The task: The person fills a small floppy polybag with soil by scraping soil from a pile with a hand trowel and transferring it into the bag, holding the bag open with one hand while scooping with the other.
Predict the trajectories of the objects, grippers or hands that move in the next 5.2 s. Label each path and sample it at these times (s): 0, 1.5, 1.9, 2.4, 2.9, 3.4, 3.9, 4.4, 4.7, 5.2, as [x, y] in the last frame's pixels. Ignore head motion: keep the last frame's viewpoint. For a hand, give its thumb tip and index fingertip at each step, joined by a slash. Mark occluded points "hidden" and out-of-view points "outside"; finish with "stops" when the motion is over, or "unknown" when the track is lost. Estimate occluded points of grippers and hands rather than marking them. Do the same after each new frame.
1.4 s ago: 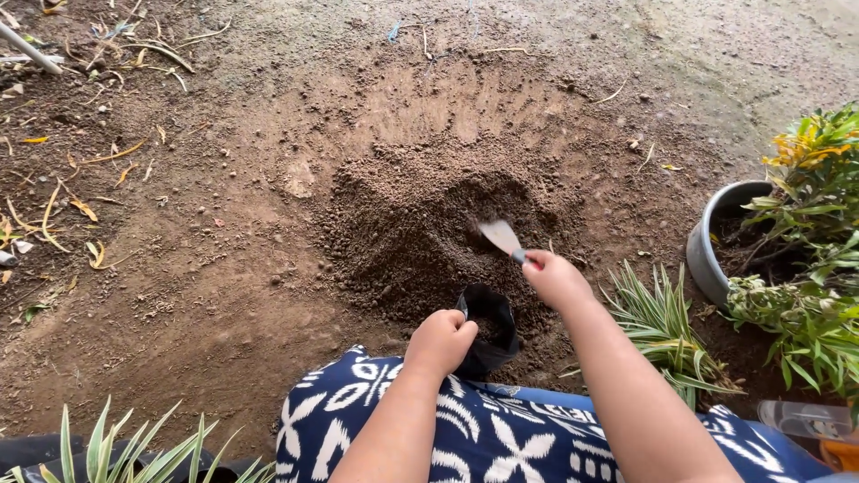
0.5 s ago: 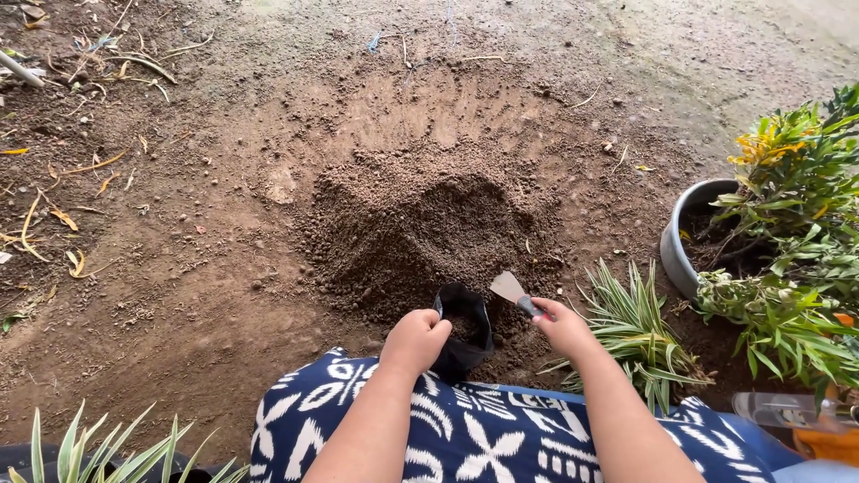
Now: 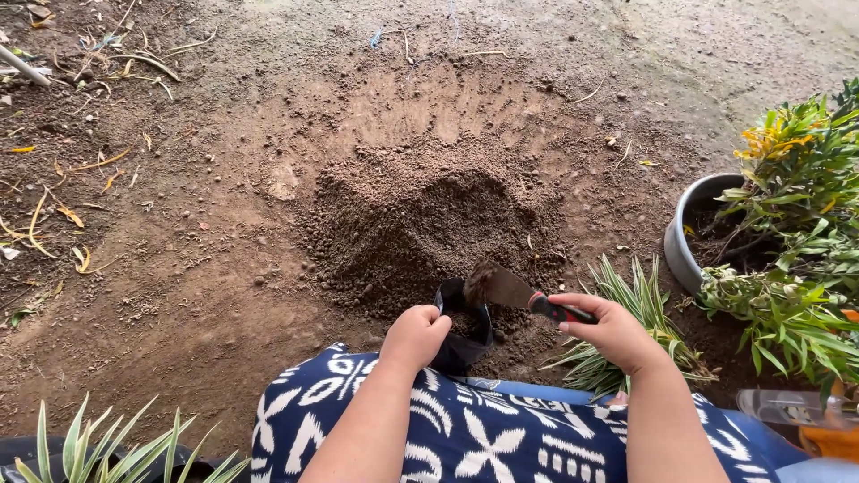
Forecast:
metal trowel with red and black handle: [529, 298] [533, 294] [530, 291] [465, 254] [492, 238] [484, 228] [527, 286] [525, 285] [529, 260] [533, 298]
right hand: [562, 334]/[552, 300] [551, 319]/[549, 303] [564, 325]/[558, 294] [487, 281]/[477, 263] [512, 249]/[508, 244] [492, 251]/[496, 237] [545, 312]/[543, 293] [541, 312]/[538, 291] [537, 292]/[538, 271] [554, 321]/[549, 306]

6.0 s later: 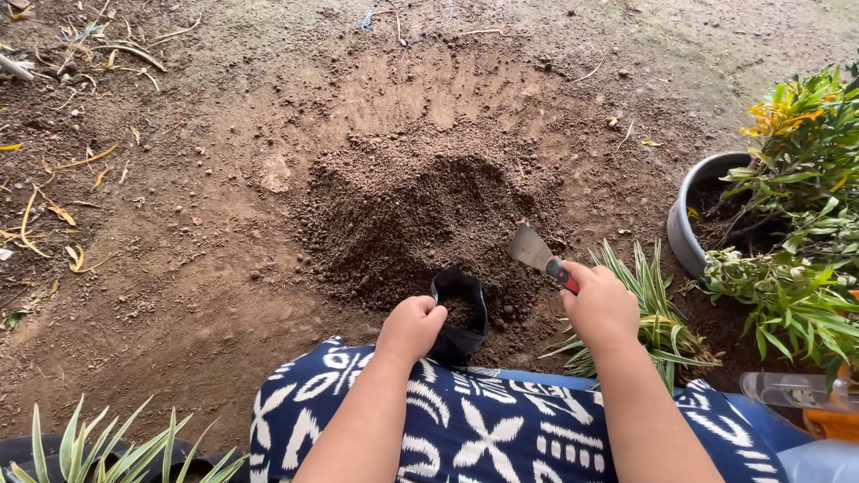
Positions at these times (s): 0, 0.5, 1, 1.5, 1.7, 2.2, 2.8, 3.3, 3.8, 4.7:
metal trowel with red and black handle: [544, 260] [518, 272] [524, 279] [524, 281] [521, 281] [534, 275] [490, 263] [548, 254] [523, 261] [519, 239]
right hand: [564, 297]/[563, 269] [536, 301]/[535, 281] [539, 304]/[535, 285] [544, 310]/[544, 289] [537, 308]/[537, 287] [560, 308]/[556, 280] [515, 300]/[510, 274] [564, 286]/[566, 267] [533, 296]/[535, 273] [534, 284]/[538, 257]

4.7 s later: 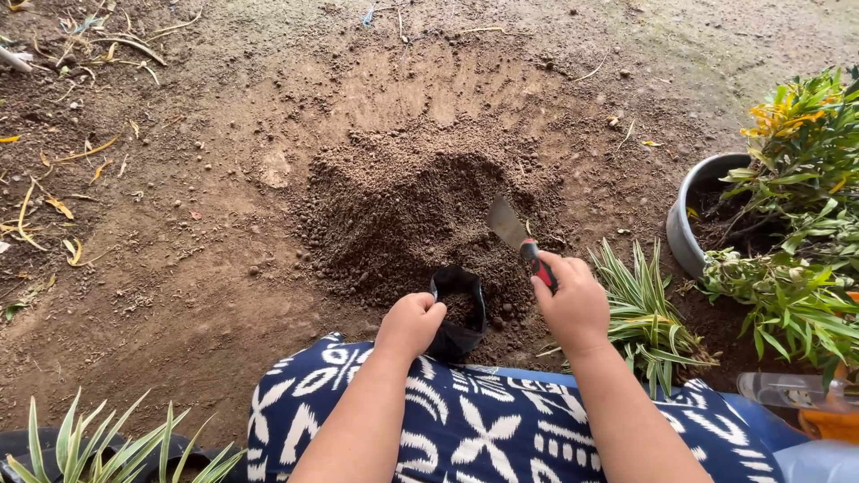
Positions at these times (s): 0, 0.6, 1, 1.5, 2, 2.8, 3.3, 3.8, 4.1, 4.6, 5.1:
metal trowel with red and black handle: [519, 239] [502, 259] [500, 261] [509, 256] [536, 278] [522, 281] [532, 277] [520, 283] [555, 274] [530, 277] [522, 261]
right hand: [535, 284]/[539, 257] [518, 299]/[516, 275] [516, 301]/[511, 278] [520, 295]/[520, 272] [555, 300]/[558, 285] [535, 302]/[538, 298] [548, 304]/[549, 291] [554, 317]/[545, 284] [573, 303]/[575, 286] [543, 298]/[547, 288] [531, 295]/[535, 272]

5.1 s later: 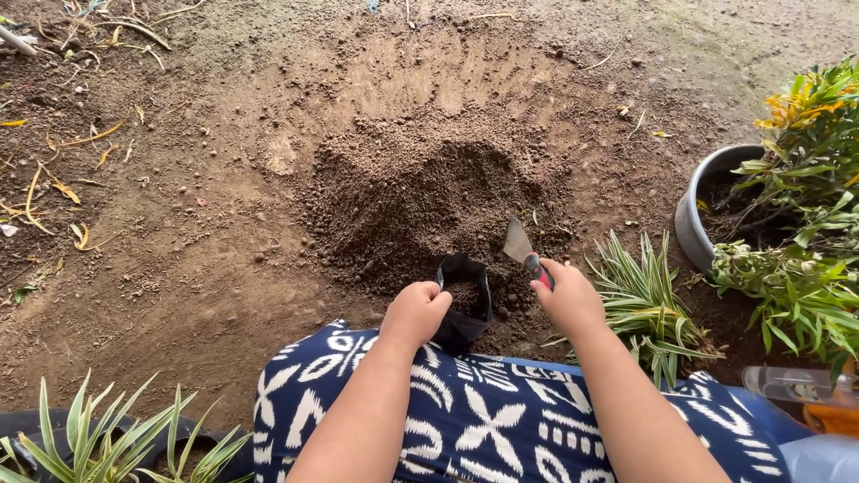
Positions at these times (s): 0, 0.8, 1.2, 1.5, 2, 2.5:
metal trowel with red and black handle: [526, 254] [537, 271] [530, 244] [517, 257] [524, 260] [525, 271]
right hand: [535, 287]/[539, 264] [551, 287]/[554, 277] [546, 275]/[548, 256] [536, 285]/[534, 265] [537, 286]/[537, 267] [538, 289]/[541, 277]

